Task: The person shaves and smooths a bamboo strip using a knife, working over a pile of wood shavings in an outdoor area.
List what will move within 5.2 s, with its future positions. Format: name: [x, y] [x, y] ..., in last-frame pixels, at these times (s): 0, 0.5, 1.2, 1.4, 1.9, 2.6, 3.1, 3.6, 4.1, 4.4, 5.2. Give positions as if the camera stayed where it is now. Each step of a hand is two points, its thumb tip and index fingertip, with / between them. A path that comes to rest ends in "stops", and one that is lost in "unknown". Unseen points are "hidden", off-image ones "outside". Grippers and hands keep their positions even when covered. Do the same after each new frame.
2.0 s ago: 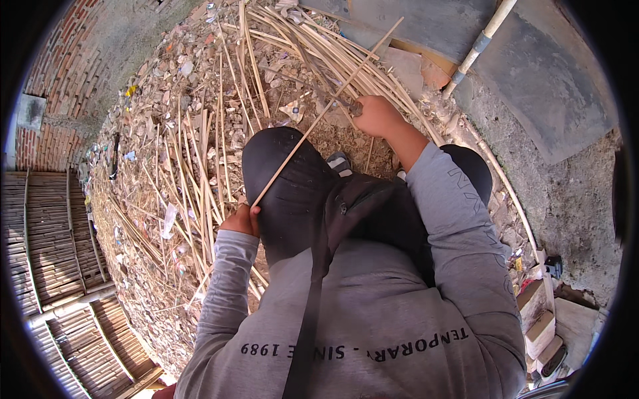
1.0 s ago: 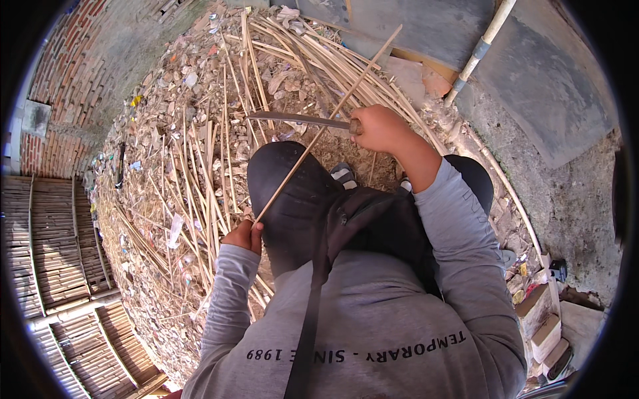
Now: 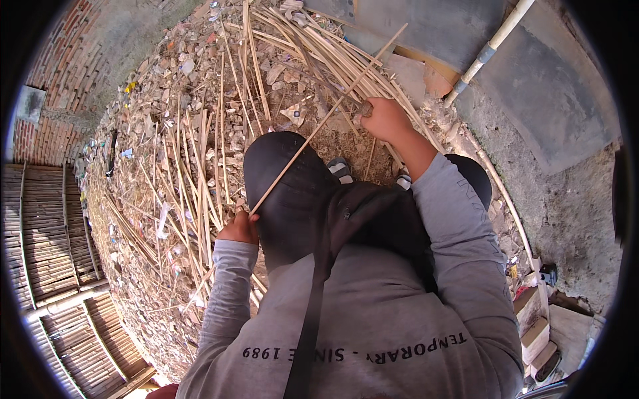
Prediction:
long-bladed knife: [333, 88] [310, 102] [305, 112] [297, 132] [303, 113] [332, 84] [331, 76] [308, 95] [313, 94] [354, 65] [336, 88]
left hand: [255, 216]/[246, 222] [256, 217]/[247, 224] [253, 217]/[242, 225] [253, 216]/[244, 228] [251, 209]/[249, 224] [254, 207]/[249, 221] [247, 210]/[243, 220] [246, 210]/[244, 218] [247, 210]/[245, 219] [247, 209]/[245, 215] [260, 226]/[252, 234]
right hand: [365, 118]/[366, 110] [361, 126]/[362, 116] [356, 133]/[355, 118] [353, 137]/[353, 125] [358, 129]/[355, 120] [363, 118]/[362, 106] [375, 109]/[377, 102] [361, 120]/[362, 112] [365, 118]/[362, 108] [383, 100]/[387, 91] [375, 122]/[374, 113]

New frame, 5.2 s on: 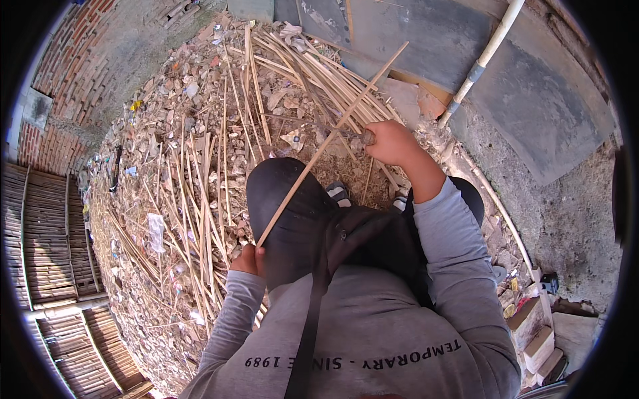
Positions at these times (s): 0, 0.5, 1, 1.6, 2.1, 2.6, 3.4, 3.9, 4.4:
long-bladed knife: [333, 116] [328, 111] [291, 157] [351, 99] [349, 100] [358, 91] [348, 76] [307, 126] [301, 158]
thin bamboo strip: [312, 165] [309, 166] [308, 165] [309, 163] [307, 164] [308, 162] [243, 130] [311, 157] [318, 158]
left hand: [261, 247]/[254, 254] [258, 244]/[251, 253] [258, 244]/[254, 250] [258, 242]/[255, 251] [257, 241]/[254, 252] [259, 243]/[255, 249] [230, 235]/[236, 241] [257, 252]/[259, 259] [258, 241]/[257, 249]
right hand: [371, 148]/[369, 139] [361, 148]/[360, 138] [347, 163]/[347, 154] [376, 131]/[378, 123] [372, 132]/[375, 125] [376, 123]/[381, 114] [364, 119]/[372, 111] [351, 148]/[358, 136] [350, 166]/[352, 156]

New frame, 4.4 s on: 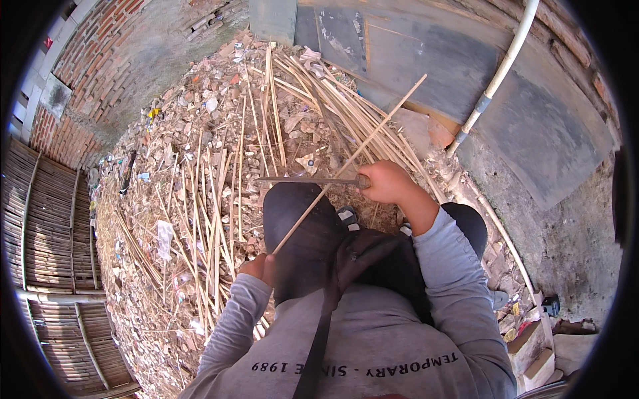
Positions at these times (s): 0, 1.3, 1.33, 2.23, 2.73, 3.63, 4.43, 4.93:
long-bladed knife: [316, 181] [326, 158] [361, 136] [390, 98] [383, 99] [317, 157] [318, 168] [323, 154]
left hand: [270, 256]/[267, 264] [275, 254]/[268, 261] [275, 254]/[267, 261] [248, 265]/[246, 274] [256, 266]/[249, 266] [276, 250]/[271, 258] [277, 250]/[270, 259] [267, 249]/[268, 268]
right hand: [362, 190]/[365, 181] [371, 180]/[372, 170] [377, 174]/[378, 165] [376, 141]/[379, 138] [370, 143]/[370, 138] [366, 181]/[365, 174] [369, 179]/[368, 171] [372, 173]/[373, 162]

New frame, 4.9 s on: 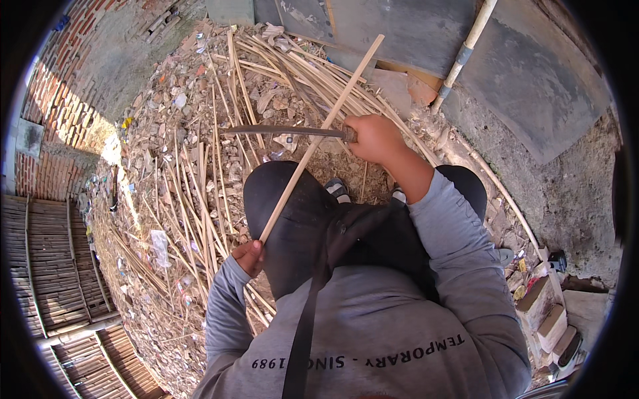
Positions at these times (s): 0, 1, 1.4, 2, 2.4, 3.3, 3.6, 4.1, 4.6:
long-bladed knife: [296, 131] [359, 50] [359, 55] [372, 50] [292, 128] [291, 154] [306, 119] [292, 135] [305, 129]
thin bamboo strip: [310, 152] [302, 133] [314, 148] [322, 151] [305, 163] [296, 172] stops
left hand: [255, 241]/[260, 260] [252, 251]/[256, 260] [252, 259]/[247, 264] [268, 249]/[254, 248] [256, 245]/[257, 255] [252, 244]/[247, 258] [250, 243]/[249, 254] stops
right hand: [352, 143]/[352, 131] [368, 108]/[375, 99] [354, 111]/[356, 108] [359, 107]/[359, 104] [354, 144]/[347, 121] [348, 156]/[349, 144] [352, 143]/[352, 132] [352, 146]/[351, 133] [357, 144]/[357, 131]

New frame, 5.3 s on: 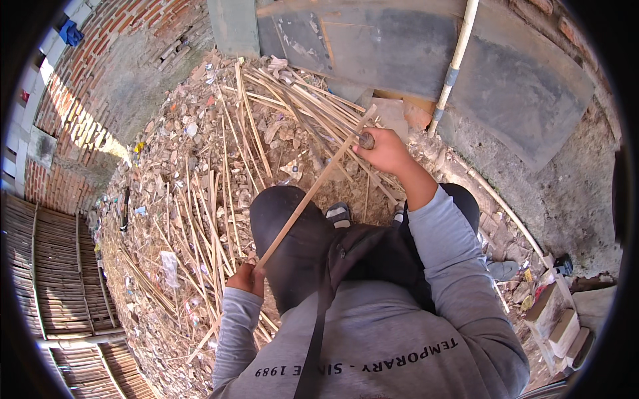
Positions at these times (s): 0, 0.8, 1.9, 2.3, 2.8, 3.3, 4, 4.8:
long-bladed knife: [349, 122] [304, 163] [302, 170] [299, 163] [296, 173] [299, 160] [315, 147] [349, 125]
thin bamboo strip: [301, 207] [292, 198] [295, 204] [292, 208] [291, 220] stops
left hand: [260, 268]/[253, 272] [260, 265]/[256, 265] [266, 258]/[265, 265] [266, 255]/[262, 264] [267, 255]/[260, 264] [267, 249]/[262, 259] [264, 252]/[259, 261] [262, 252]/[257, 263]
right hand: [356, 149]/[361, 136] [348, 177]/[350, 164] [348, 181]/[350, 170] [345, 178]/[346, 169] [348, 180]/[349, 171] [349, 176]/[349, 167] [357, 166]/[357, 158] [372, 152]/[371, 145]

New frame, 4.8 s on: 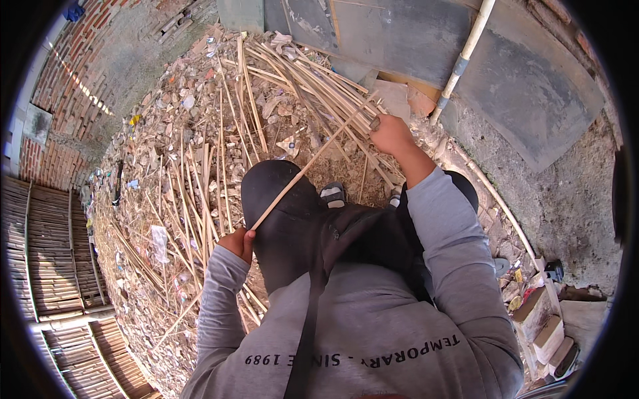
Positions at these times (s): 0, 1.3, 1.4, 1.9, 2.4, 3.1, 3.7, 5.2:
long-bladed knife: [349, 104] [299, 131] [292, 143] [293, 146] [328, 116] [295, 150] [335, 115] [295, 147]
right hand: [371, 133]/[370, 126] [348, 156]/[348, 148] [346, 160]/[345, 151] [348, 157]/[349, 146] [358, 147]/[357, 138] [347, 160]/[347, 151] [360, 146]/[360, 135] [350, 155]/[350, 148]

